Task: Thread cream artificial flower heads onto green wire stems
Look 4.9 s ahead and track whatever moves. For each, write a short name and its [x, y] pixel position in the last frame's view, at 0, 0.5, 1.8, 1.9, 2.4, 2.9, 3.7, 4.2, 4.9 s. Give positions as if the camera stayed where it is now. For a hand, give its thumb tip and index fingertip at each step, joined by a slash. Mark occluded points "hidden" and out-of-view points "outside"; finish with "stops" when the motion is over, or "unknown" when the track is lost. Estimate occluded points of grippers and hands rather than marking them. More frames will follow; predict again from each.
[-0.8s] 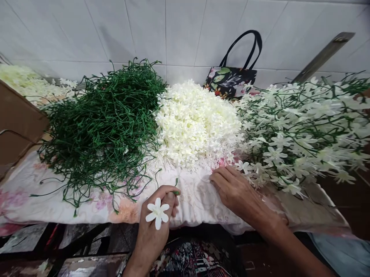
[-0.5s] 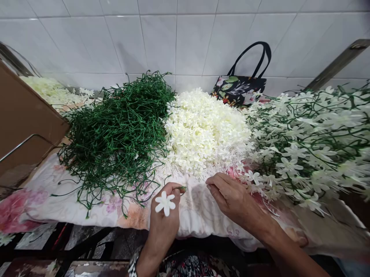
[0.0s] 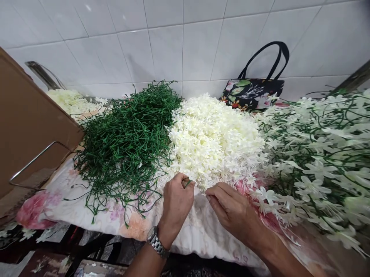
green wire stem with white flower: [185, 183] [184, 195] [179, 223] [181, 225] [188, 234] [195, 242] [192, 223] [199, 223] [182, 216]
small cream flower piece: [202, 193] [211, 200] [213, 220] [213, 221] [219, 230] [216, 234] [210, 219] stops
left hand: [188, 184]/[185, 191] [193, 192]/[191, 200] [204, 214]/[204, 218] [205, 216]/[204, 219] [199, 222]/[203, 222] [203, 232]/[206, 241] [199, 219]/[202, 236] [199, 223]/[204, 237] [199, 218]/[200, 225]
right hand: [212, 194]/[207, 200] [220, 201]/[214, 206] [216, 227]/[213, 217] [215, 231]/[212, 211] [223, 227]/[220, 233] [224, 233]/[220, 240] [212, 218]/[212, 226] [213, 218]/[213, 226] [213, 228]/[211, 215]

